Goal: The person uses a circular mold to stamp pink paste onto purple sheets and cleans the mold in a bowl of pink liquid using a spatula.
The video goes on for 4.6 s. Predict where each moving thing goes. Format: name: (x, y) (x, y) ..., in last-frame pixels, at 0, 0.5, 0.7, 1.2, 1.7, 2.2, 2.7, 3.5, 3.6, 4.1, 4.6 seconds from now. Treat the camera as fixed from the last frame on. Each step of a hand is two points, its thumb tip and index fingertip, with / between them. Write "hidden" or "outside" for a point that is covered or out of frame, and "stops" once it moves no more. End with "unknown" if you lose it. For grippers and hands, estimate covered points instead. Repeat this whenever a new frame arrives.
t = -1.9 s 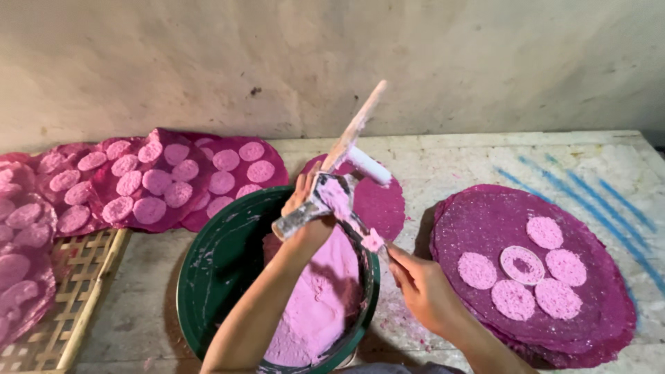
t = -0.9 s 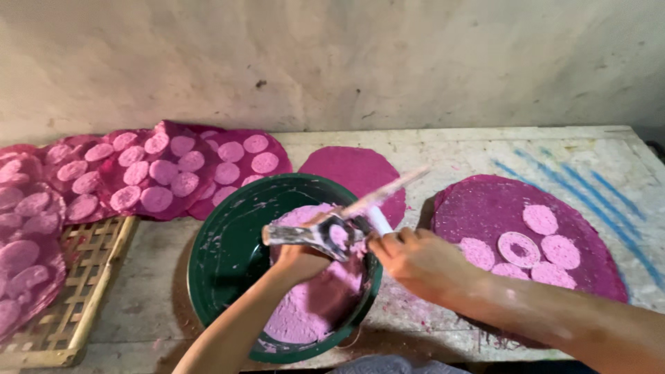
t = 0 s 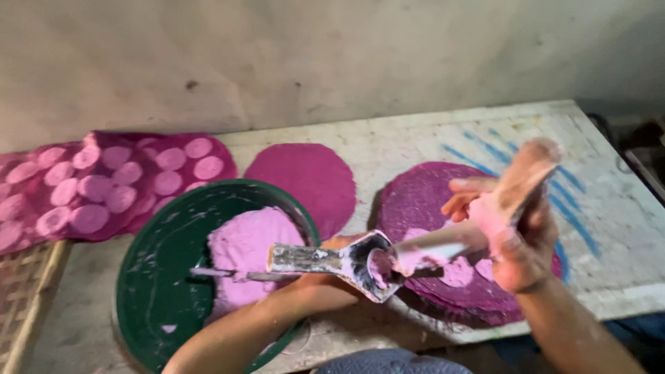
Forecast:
wooden dough press with brass nozzle: (400, 260) (482, 272) (514, 238) (521, 221) (499, 216) (504, 224) (568, 222) (637, 242) (636, 242) (625, 243) (603, 234)
white plastic ring mold: (462, 240) (462, 240) (462, 240) (462, 240) (462, 240) (462, 240) (462, 240) (462, 240) (465, 239) (457, 225) (415, 213)
left hand: (384, 280)/(388, 265) (484, 305)/(494, 285) (502, 268)/(505, 248) (443, 170)/(464, 168) (426, 170)/(440, 169) (430, 198)/(443, 205) (459, 248)/(469, 227) (463, 253)/(462, 226) (470, 255)/(457, 218) (469, 248)/(440, 202) (403, 218)/(399, 192)
right hand: (493, 234)/(496, 187) (517, 286)/(517, 242) (596, 260)/(533, 242) (566, 228)/(544, 261) (531, 225)/(536, 262) (556, 230)/(528, 259) (608, 269)/(545, 248) (642, 290)/(582, 256) (641, 290)/(581, 256) (631, 292)/(576, 258) (614, 289)/(562, 251)

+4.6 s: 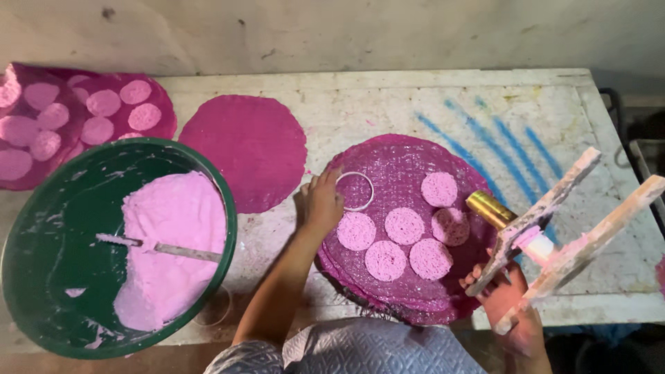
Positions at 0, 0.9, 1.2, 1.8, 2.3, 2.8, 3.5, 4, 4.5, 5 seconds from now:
wooden dough press with brass nozzle: (535, 241) (371, 239) (369, 219) (364, 217) (349, 214) (363, 210) (423, 200) (526, 229) (480, 226) (386, 192)
white plastic ring mold: (353, 191) (346, 223) (343, 236) (343, 236) (343, 236) (343, 236) (347, 231) (374, 202) (381, 217) (381, 217)
left hand: (339, 195)/(338, 166) (260, 182)/(312, 160) (277, 179)/(290, 177) (284, 177)/(296, 180) (270, 161)/(285, 169) (287, 157)/(302, 164) (348, 246)/(343, 190) (369, 229)/(373, 171) (391, 197)/(395, 164) (324, 143)/(331, 157)
right hand: (524, 304)/(494, 252) (425, 249)/(404, 275) (414, 222)/(410, 254) (394, 224)/(408, 255) (379, 227)/(386, 251) (394, 219)/(402, 243) (469, 239)/(424, 243) (551, 287)/(487, 259) (516, 262)/(468, 267) (417, 198)/(422, 221)

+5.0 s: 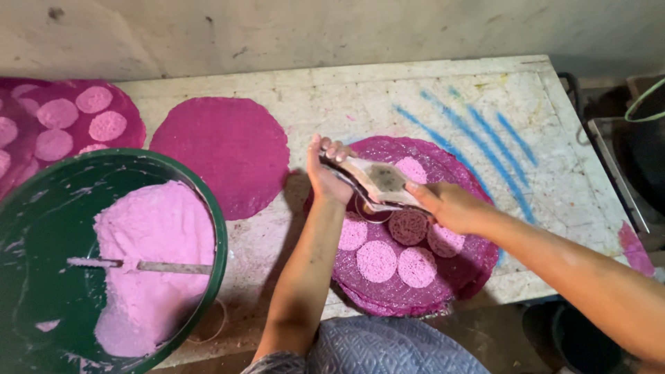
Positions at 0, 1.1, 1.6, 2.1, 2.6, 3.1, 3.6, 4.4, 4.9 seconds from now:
wooden dough press with brass nozzle: (381, 184) (403, 179) (313, 329) outside (7, 337) outside (4, 318) (6, 284) (73, 257)
narrow metal spatula: (140, 266) (140, 266) (140, 266) (140, 266) (141, 263) (142, 260) (149, 225) (145, 240) (145, 238)
left hand: (315, 139)/(324, 152) (342, 143)/(348, 149) (311, 342)/(336, 309) outside outside/(43, 358) (5, 334)/(10, 306) outside/(27, 346) (30, 341)/(55, 303) (90, 318)/(98, 282)
right hand: (413, 188)/(417, 211) (433, 181)/(442, 196) (372, 356)/(378, 279) unknown

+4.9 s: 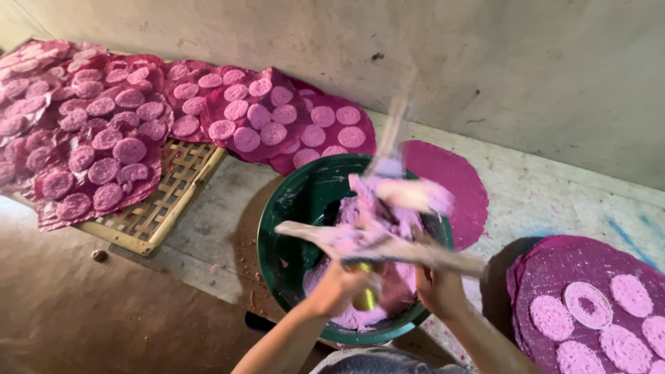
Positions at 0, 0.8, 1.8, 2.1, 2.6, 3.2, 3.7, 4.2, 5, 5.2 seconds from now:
wooden dough press with brass nozzle: (374, 229) (327, 200) (328, 216) (272, 215) (282, 217) (328, 235) (336, 253) (328, 252) (305, 234) (315, 235)
narrow metal spatula: (396, 235) (389, 233) (400, 241) (369, 250) (354, 286) (422, 258) (370, 269) (360, 263) (358, 239) (344, 234)
left hand: (373, 281)/(379, 255) (332, 202)/(309, 164) (321, 220)/(307, 186) (297, 218)/(253, 189) (305, 221)/(266, 192) (348, 252)/(336, 217) (349, 265)/(336, 225) (341, 266)/(337, 233) (321, 242)/(308, 211) (331, 239)/(310, 203)
right hand: (409, 256)/(408, 241) (412, 266)/(406, 247) (422, 250)/(404, 245) (404, 264)/(384, 249) (370, 301)/(371, 291) (448, 264)/(431, 257) (405, 285)/(388, 266) (393, 275)/(382, 262) (403, 246)/(380, 235) (356, 254)/(352, 238)

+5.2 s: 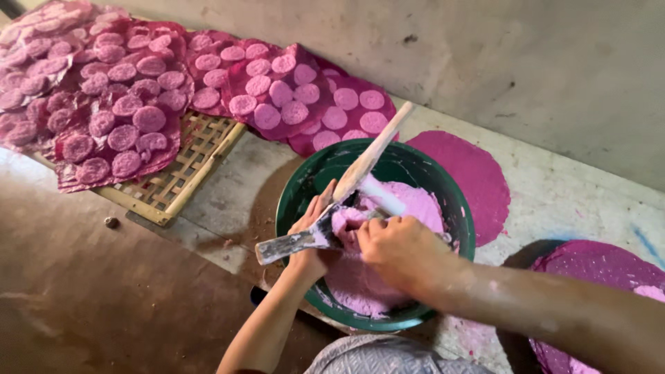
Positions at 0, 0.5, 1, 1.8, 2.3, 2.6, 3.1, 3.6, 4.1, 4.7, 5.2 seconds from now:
wooden dough press with brass nozzle: (335, 216) (300, 191) (308, 182) (526, 325) outside outside outside outside outside outside outside
narrow metal spatula: (366, 218) (348, 232) (362, 227) (365, 267) (367, 290) stops
white plastic ring mold: (608, 313) (608, 313) (608, 313) (608, 313) (608, 313) (608, 313) (608, 313) (608, 313) (608, 313) (663, 321) (636, 320)
stack of round purple mesh sheets: (603, 306) (603, 306) (603, 306) (603, 306) (603, 306) (603, 306) (603, 306) (603, 306) (603, 306) (603, 306) outside
left hand: (350, 222)/(332, 183) (312, 196)/(286, 166) (318, 190)/(304, 169) (487, 346)/(487, 312) outside outside (664, 233)/outside (655, 219)/outside (619, 271)/(615, 293) (629, 340)/(634, 274) (587, 257)/(573, 236)
right hand: (378, 239)/(375, 223) (371, 253)/(359, 222) (383, 242)/(373, 218) (663, 356)/(663, 273) outside outside outside outside outside outside outside

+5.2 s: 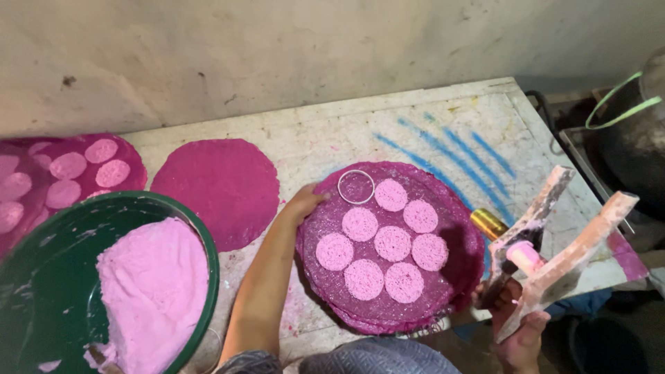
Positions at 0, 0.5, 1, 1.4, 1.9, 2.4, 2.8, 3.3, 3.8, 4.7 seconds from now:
wooden dough press with brass nozzle: (528, 258) (479, 236) (432, 240) (343, 257) (317, 235) (324, 222) (319, 234) (332, 220) (345, 215) (430, 233)
white plastic ring mold: (355, 186) (355, 186) (355, 186) (355, 186) (355, 186) (355, 186) (355, 186) (355, 186) (355, 186) (328, 250)
left hand: (332, 192)/(324, 178) (322, 279)/(284, 234) (322, 265)/(292, 222) (239, 205)/(287, 187) (228, 200)/(245, 205) (244, 186)/(257, 191) (243, 196)/(258, 199) (252, 183)/(267, 188) (290, 260)/(283, 242) (308, 250)/(307, 248)
right hand: (549, 322)/(495, 276) (502, 296)/(461, 273) (457, 291)/(415, 265) (394, 251)/(375, 273) (352, 233)/(370, 269) (354, 227)/(375, 252) (353, 235)/(366, 265) (360, 226)/(366, 244) (386, 254)/(357, 252) (460, 273)/(425, 243)

